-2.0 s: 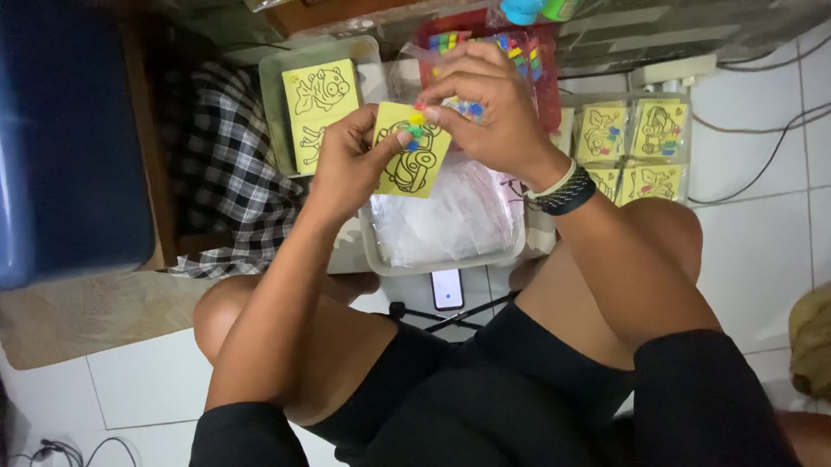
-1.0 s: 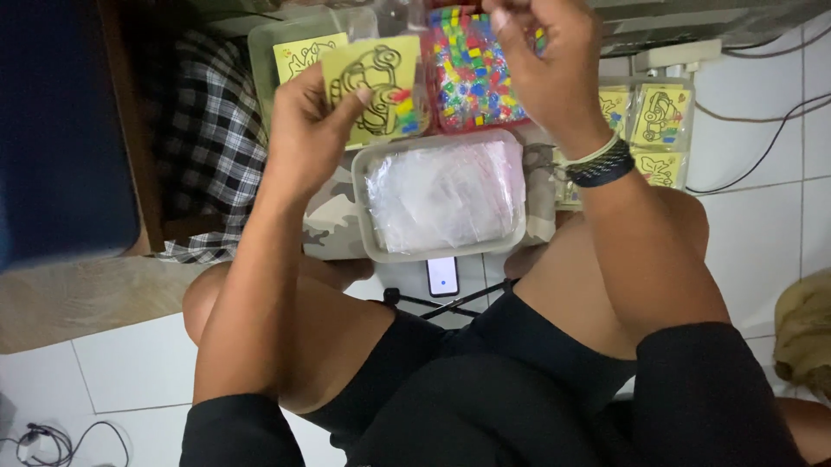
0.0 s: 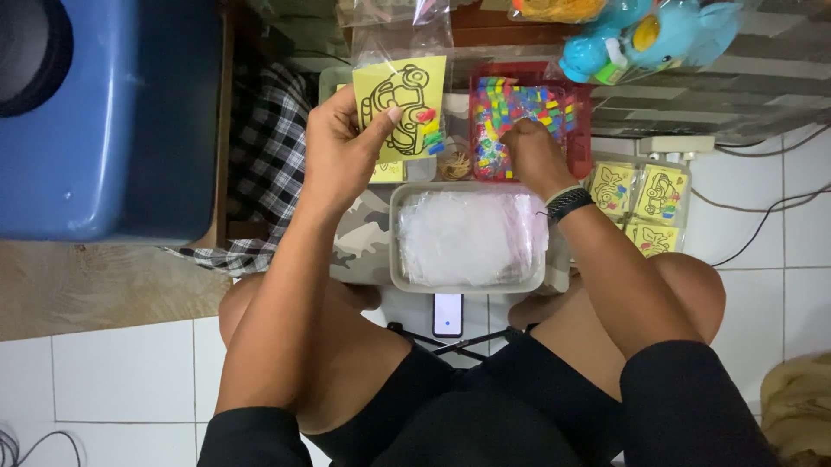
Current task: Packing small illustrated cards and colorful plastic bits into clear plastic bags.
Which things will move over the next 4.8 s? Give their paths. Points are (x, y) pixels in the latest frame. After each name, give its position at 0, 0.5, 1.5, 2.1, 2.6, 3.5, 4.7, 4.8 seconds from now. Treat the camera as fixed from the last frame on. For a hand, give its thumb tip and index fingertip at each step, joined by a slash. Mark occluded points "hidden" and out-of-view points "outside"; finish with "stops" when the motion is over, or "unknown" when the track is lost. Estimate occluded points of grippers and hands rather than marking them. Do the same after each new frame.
clear bag with yellow car card and colorful bits: (400, 108) (405, 103) (417, 116) (405, 107) (403, 108) (401, 113) (407, 113) (411, 119)
left hand: (389, 110)/(387, 100) (397, 113)/(400, 101) (412, 122)/(413, 117) (398, 117)/(403, 105) (395, 117)/(396, 113) (394, 121)/(393, 116) (399, 120)/(398, 117) (402, 125)/(402, 116)
right hand: (513, 141)/(504, 136) (542, 112)/(533, 105) (559, 104)/(560, 64) (536, 132)/(537, 114) (518, 166)/(523, 132) (481, 249)/(477, 225) (530, 155)/(532, 128) (525, 155)/(525, 134)

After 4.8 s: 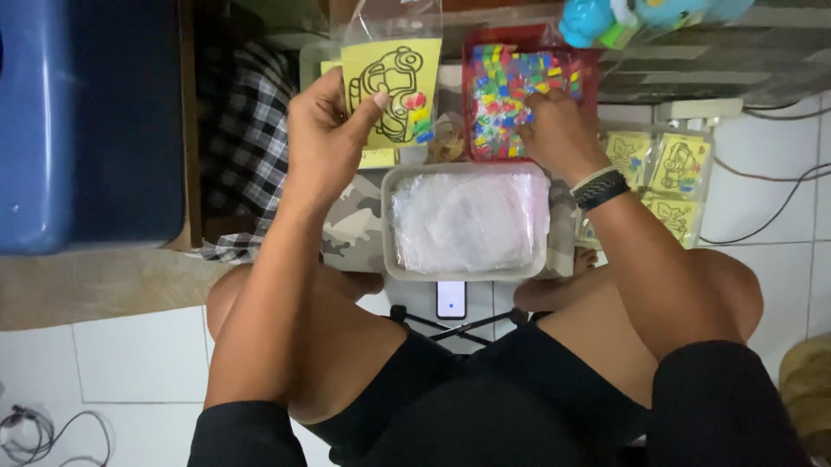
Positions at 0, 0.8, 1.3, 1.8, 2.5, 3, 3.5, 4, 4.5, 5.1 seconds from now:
clear bag with yellow car card and colorful bits: (391, 92) (383, 83) (380, 84) (382, 83) (365, 80) (364, 74) (368, 77) (371, 71) (366, 75) (378, 82)
left hand: (381, 99)/(381, 89) (376, 92)/(374, 97) (373, 97)/(372, 90) (371, 93)/(372, 86) (358, 88)/(357, 82) (357, 83)/(356, 74) (363, 84)/(361, 81) (364, 82)/(365, 74) (365, 87)/(362, 79) (383, 97)/(383, 88)
right hand: (525, 128)/(527, 105) (529, 121)/(533, 105) (528, 141)/(529, 101) (540, 121)/(523, 100) (529, 95)/(511, 81) (526, 89)/(521, 78) (537, 88)/(531, 70) (523, 123)/(521, 101) (513, 140)/(519, 103) (521, 137)/(526, 116)

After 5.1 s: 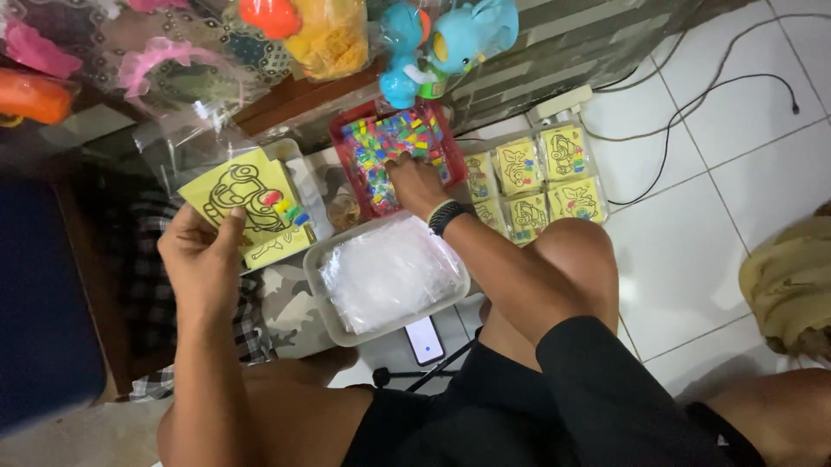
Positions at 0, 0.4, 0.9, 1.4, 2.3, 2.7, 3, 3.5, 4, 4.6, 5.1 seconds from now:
clear bag with yellow car card and colorful bits: (243, 198) (257, 189) (235, 187) (230, 191) (258, 206) (258, 200) (259, 202) (258, 200) (266, 204) (321, 217) (315, 219)
thin wooden stick: hidden hidden hidden hidden hidden hidden hidden hidden hidden (320, 173) (338, 163)
left hand: (252, 208)/(248, 201) (253, 204)/(247, 196) (231, 199)/(230, 198) (225, 205)/(223, 202) (247, 211)/(250, 215) (250, 208)/(252, 216) (247, 208)/(251, 220) (248, 206)/(251, 216) (258, 212)/(257, 220) (304, 228)/(309, 216) (300, 230)/(299, 194)
right hand: (407, 184)/(404, 167) (408, 161)/(401, 164) (364, 177)/(357, 172) (354, 217)/(358, 212) (340, 219)/(341, 216) (331, 220)/(339, 211) (331, 223)/(341, 214) (335, 217)/(341, 212) (348, 196)/(333, 195) (333, 163)/(332, 152) (350, 146)/(351, 134)

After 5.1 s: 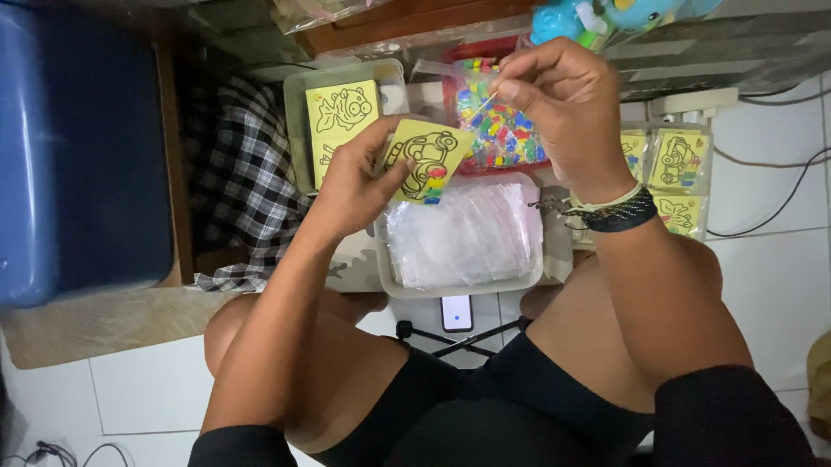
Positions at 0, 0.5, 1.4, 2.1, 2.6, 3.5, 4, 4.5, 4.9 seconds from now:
thin wooden stick: (482, 106) (448, 130) (434, 158) hidden hidden hidden hidden hidden hidden
left hand: (405, 168)/(418, 128) (418, 172)/(428, 131) (416, 162)/(417, 143) (417, 164)/(420, 145) (417, 165)/(421, 154) (417, 155)/(422, 148) (399, 131)/(410, 121) (414, 153)/(411, 116) (402, 134)/(405, 108)
right hand: (503, 91)/(512, 76) (464, 116)/(470, 104) (449, 129)/(436, 114) (444, 154)/(435, 128) (456, 157)/(455, 111) (446, 144)/(450, 140) (469, 118)/(479, 63) (473, 115)/(497, 60) (454, 133)/(458, 95)

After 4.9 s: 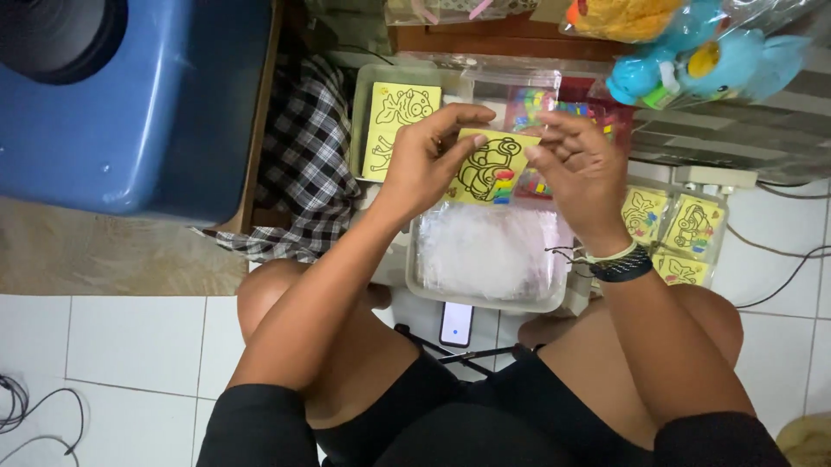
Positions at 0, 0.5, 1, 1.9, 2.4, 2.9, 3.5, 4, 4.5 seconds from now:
clear bag with yellow car card and colorful bits: (491, 166) (490, 161) (504, 167) (544, 175) outside (785, 243) (697, 215) (708, 214) (708, 214)
left hand: (487, 140)/(500, 116) (480, 139)/(490, 124) (481, 143)/(482, 139) (482, 154)/(487, 154) (451, 230)/(471, 201) (450, 246)/(465, 207) (457, 247)/(461, 208) (448, 232)/(459, 197) (427, 186)/(439, 151)
right hand: (529, 150)/(542, 116) (529, 148)/(528, 131) (538, 140)/(541, 146) (576, 159)/(587, 164) outside (823, 248)/(828, 248) (666, 233)/(688, 221) (757, 175)/(770, 146) (551, 203)/(550, 188)

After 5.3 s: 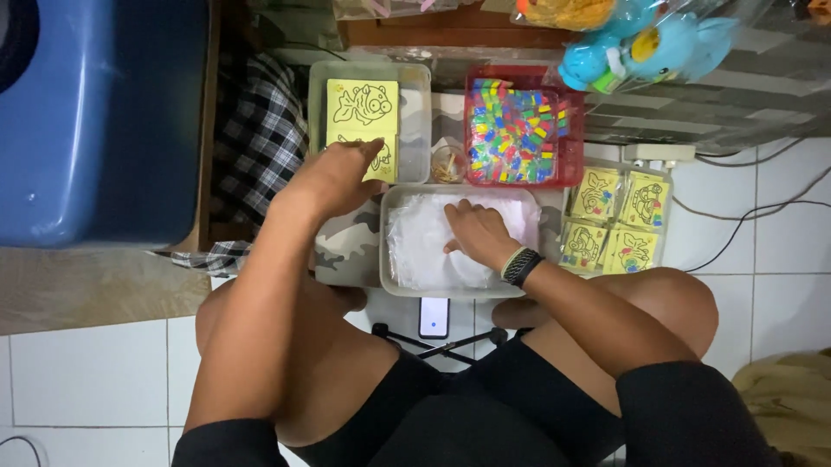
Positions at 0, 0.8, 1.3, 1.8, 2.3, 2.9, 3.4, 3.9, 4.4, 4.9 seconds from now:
empty clear plastic bag: hidden hidden hidden (445, 222) (439, 207) (440, 204) (442, 199) (446, 168) (449, 149) (438, 132)
left hand: (375, 187)/(380, 145) (380, 199)/(389, 158) (384, 200)/(394, 159) (434, 221)/(435, 213) (415, 202)/(416, 205) (420, 206)/(418, 207) (421, 202)/(421, 199) (425, 160)/(425, 148) (446, 164)/(448, 148) (427, 136)/(425, 128)
right hand: (451, 247)/(455, 217) (456, 226)/(460, 222) (453, 219)/(458, 217) (451, 214)/(457, 215) (452, 216)/(456, 208) (451, 213)/(459, 213) (454, 209)/(463, 212) (475, 171)/(478, 179) (470, 167)/(472, 167) (463, 168)/(464, 174)

